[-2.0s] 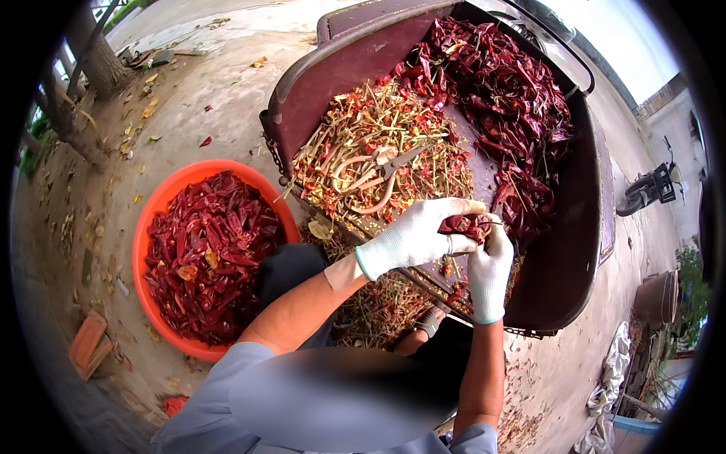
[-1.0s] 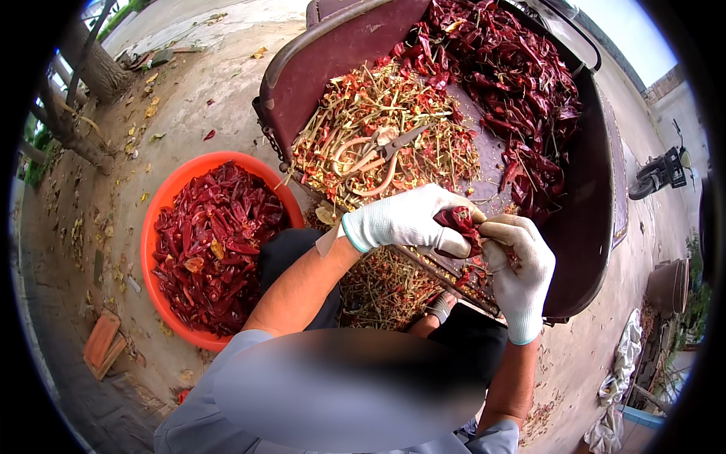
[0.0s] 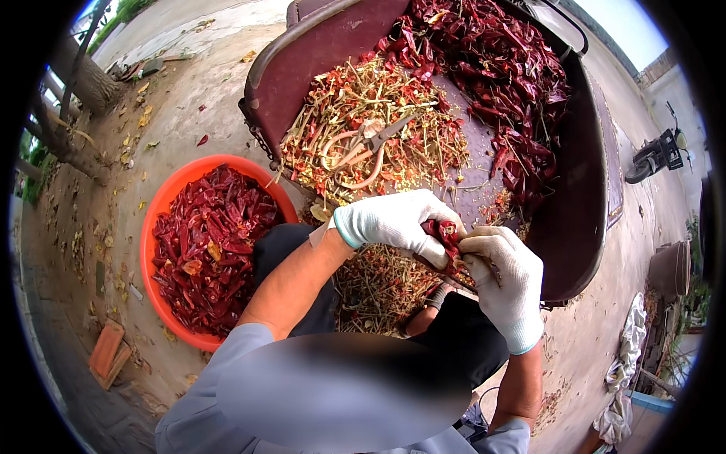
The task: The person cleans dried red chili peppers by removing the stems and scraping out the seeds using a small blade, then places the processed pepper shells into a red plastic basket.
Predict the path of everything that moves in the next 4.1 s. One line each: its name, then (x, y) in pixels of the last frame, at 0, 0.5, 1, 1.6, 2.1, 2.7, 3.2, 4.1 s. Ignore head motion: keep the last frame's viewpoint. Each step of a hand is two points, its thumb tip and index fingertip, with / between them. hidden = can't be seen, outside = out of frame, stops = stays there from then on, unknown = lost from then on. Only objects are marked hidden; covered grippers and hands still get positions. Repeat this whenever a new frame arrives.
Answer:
bunch of dried red chilies: (447, 239) (455, 222) (457, 203) (466, 217) (470, 204) (451, 219) (448, 246) (473, 235)
left hand: (444, 268)/(461, 249) (454, 245)/(467, 215) (456, 219)/(469, 194) (464, 219)/(475, 202) (470, 208)/(471, 190) (467, 218)/(467, 225) (475, 235)/(474, 240) (482, 241)/(486, 227)
right hand: (470, 257)/(468, 245) (487, 226)/(483, 217) (507, 219)/(506, 211) (484, 219)/(489, 233) (508, 205)/(491, 219) (481, 231)/(485, 204) (486, 244)/(490, 230) (518, 188)/(514, 173)

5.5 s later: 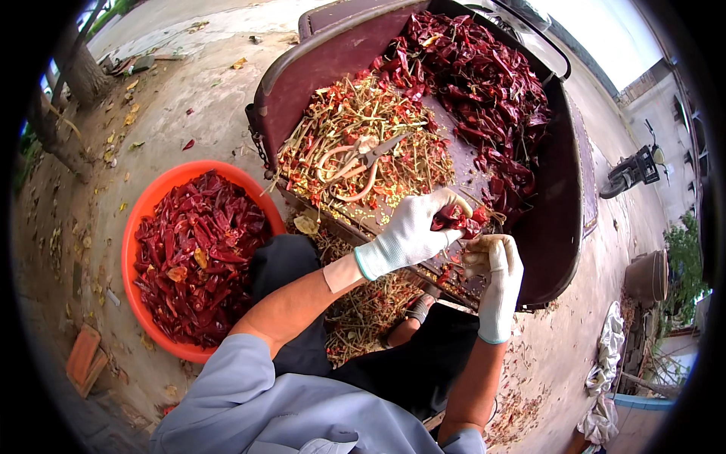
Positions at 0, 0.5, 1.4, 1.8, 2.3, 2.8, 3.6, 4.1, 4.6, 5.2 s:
bunch of dried red chilies: (458, 221) (461, 234) (453, 223) (453, 217) (439, 274) (424, 298) (414, 311) (407, 319) hidden hidden
dark red dried chili: hidden hidden hidden hidden hidden hidden hidden (436, 326) (369, 312) (331, 304)
left hand: (461, 233)/(466, 212) (463, 252)/(475, 221) (462, 236)/(460, 220) (464, 232)/(463, 213) (440, 278)/(449, 262) (431, 307)/(433, 291) (424, 322)/(426, 307) (423, 342)/(428, 318) (224, 259)/(215, 238) (189, 254)/(183, 241)
right hand: (494, 239)/(481, 240) (493, 231)/(475, 237) (480, 212)/(469, 230) (495, 229)/(497, 211) (457, 278)/(457, 281) (463, 316)/(449, 319) (434, 326)/(451, 323) (444, 332)/(460, 307) (381, 307)/(379, 279) (336, 301)/(334, 267)

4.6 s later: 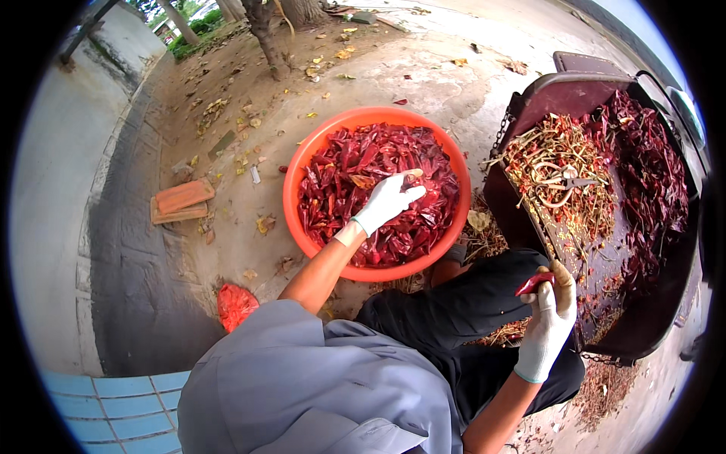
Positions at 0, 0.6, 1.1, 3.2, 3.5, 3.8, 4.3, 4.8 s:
scissors with tan handles: (564, 184) (564, 184) (564, 184) (602, 209) (596, 249) (591, 251) (579, 240) (571, 258)
dark red dried chili: (534, 284) (508, 264) (521, 263) (623, 268) (623, 272) (624, 276) (614, 268) (617, 271)
left hand: (422, 192)/(420, 174) (387, 172)/(385, 161) (508, 269)/(521, 266) (598, 219)/(601, 208) (593, 261)/(596, 242) (580, 257)/(593, 243) (564, 245)/(581, 232) (567, 273)/(570, 258)
right hand: (548, 281)/(554, 262) (518, 260)/(525, 238) (518, 267)/(533, 252) (621, 257)/(617, 248) (621, 262)/(618, 255) (620, 263)/(618, 256) (610, 263)/(613, 255) (613, 259)/(608, 255)

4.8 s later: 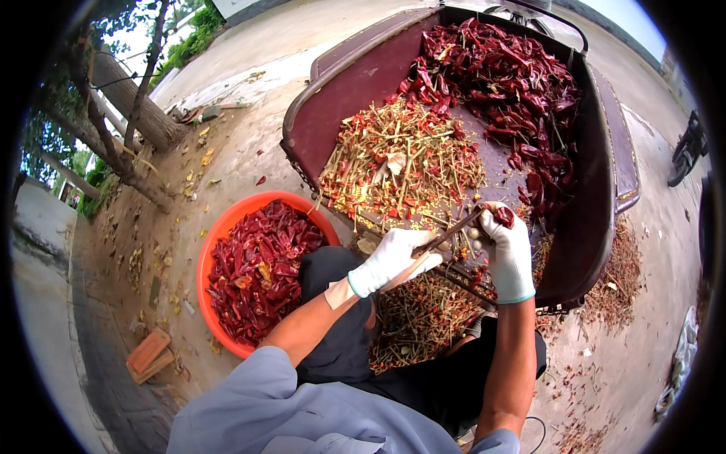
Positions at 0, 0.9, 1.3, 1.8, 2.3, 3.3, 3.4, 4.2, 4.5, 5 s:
scissors with tan handles: (429, 246) (421, 246) (405, 245) (396, 249) (403, 262) (387, 260) (387, 260) (418, 270) (386, 204) (390, 182)
dark red dried chili: (500, 217) (484, 224) (483, 229) (467, 262) (462, 260) (464, 263) (464, 264) (490, 246) (501, 238) (484, 252)
left hand: (439, 259)/(438, 241) (426, 256)/(425, 235) (410, 260)/(411, 237) (393, 260)/(404, 243) (411, 278)/(414, 258) (389, 276)/(397, 256) (390, 277)/(398, 258) (426, 293)/(442, 279) (406, 206)/(399, 196) (409, 152)/(405, 148)
right hand: (484, 211)/(478, 208) (477, 229)/(475, 208) (471, 233)/(469, 211) (461, 264)/(447, 234) (455, 263)/(442, 235) (461, 257)/(459, 272) (460, 258)/(459, 273) (495, 232)/(471, 242) (506, 226)/(488, 220) (501, 228)/(477, 225)

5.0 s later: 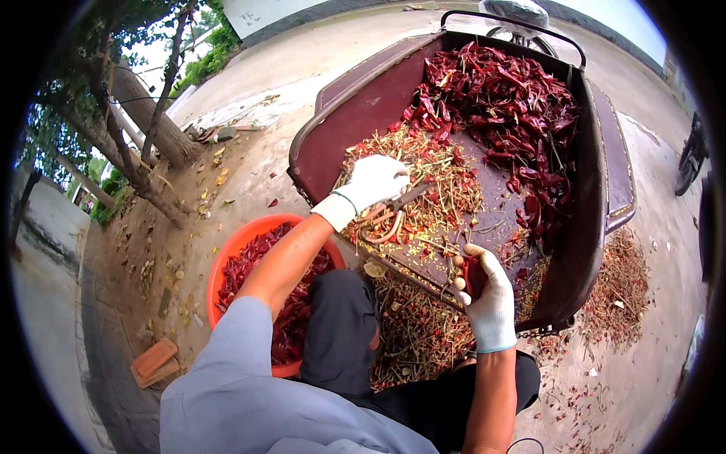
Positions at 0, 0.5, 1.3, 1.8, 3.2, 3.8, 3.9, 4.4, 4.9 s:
dark red dried chili: (474, 276) (476, 300) (462, 293) (455, 287) (465, 284) (469, 280) (465, 282) (479, 277) hidden
small red chili piece: hidden hidden hidden (446, 146) (489, 199) (471, 235) (467, 232) (468, 251) hidden
left hand: (405, 181)/(403, 177) (428, 130)/(411, 103) (520, 182)/(515, 179) (445, 150)/(436, 141) (480, 198)/(482, 197) (467, 225)/(478, 226) (460, 222)/(470, 222) (460, 249)/(472, 245) (466, 270)/(466, 259)
right hand: (490, 253)/(467, 250) (487, 281)/(466, 285) (469, 273)/(451, 273) (461, 268)/(444, 267) (470, 262)/(460, 257) (476, 252)/(469, 249) (474, 250)/(466, 242) (490, 245)/(478, 241) (473, 261)/(477, 255)

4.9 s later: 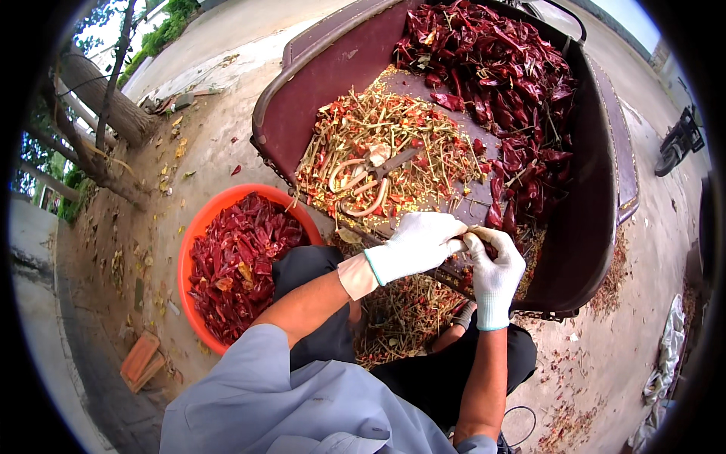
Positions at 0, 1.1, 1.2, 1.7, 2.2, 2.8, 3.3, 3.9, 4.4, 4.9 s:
dark red dried chili: hidden (463, 250) (449, 255) hidden hidden hidden hidden hidden hidden hidden
slender dried red chili: hidden hidden hidden hidden hidden (476, 236) (483, 243) (478, 250) (453, 200) hidden
left hand: (462, 245)/(461, 232) (471, 259)/(467, 236) (462, 263)/(457, 241) (237, 244)/(226, 221) (447, 221)/(459, 200) (478, 243)/(487, 231) (479, 253)/(482, 238) (471, 256)/(473, 246) (448, 189)/(471, 190) (456, 206)/(473, 203)
right hand: (472, 237)/(476, 230) (493, 234)/(471, 216) (477, 236)/(457, 217) (499, 232)/(498, 209) (504, 233)/(500, 229) (518, 253)/(516, 229) (495, 250)/(499, 238) (490, 248)/(490, 245) (519, 245)/(522, 228) (522, 225)/(524, 224)

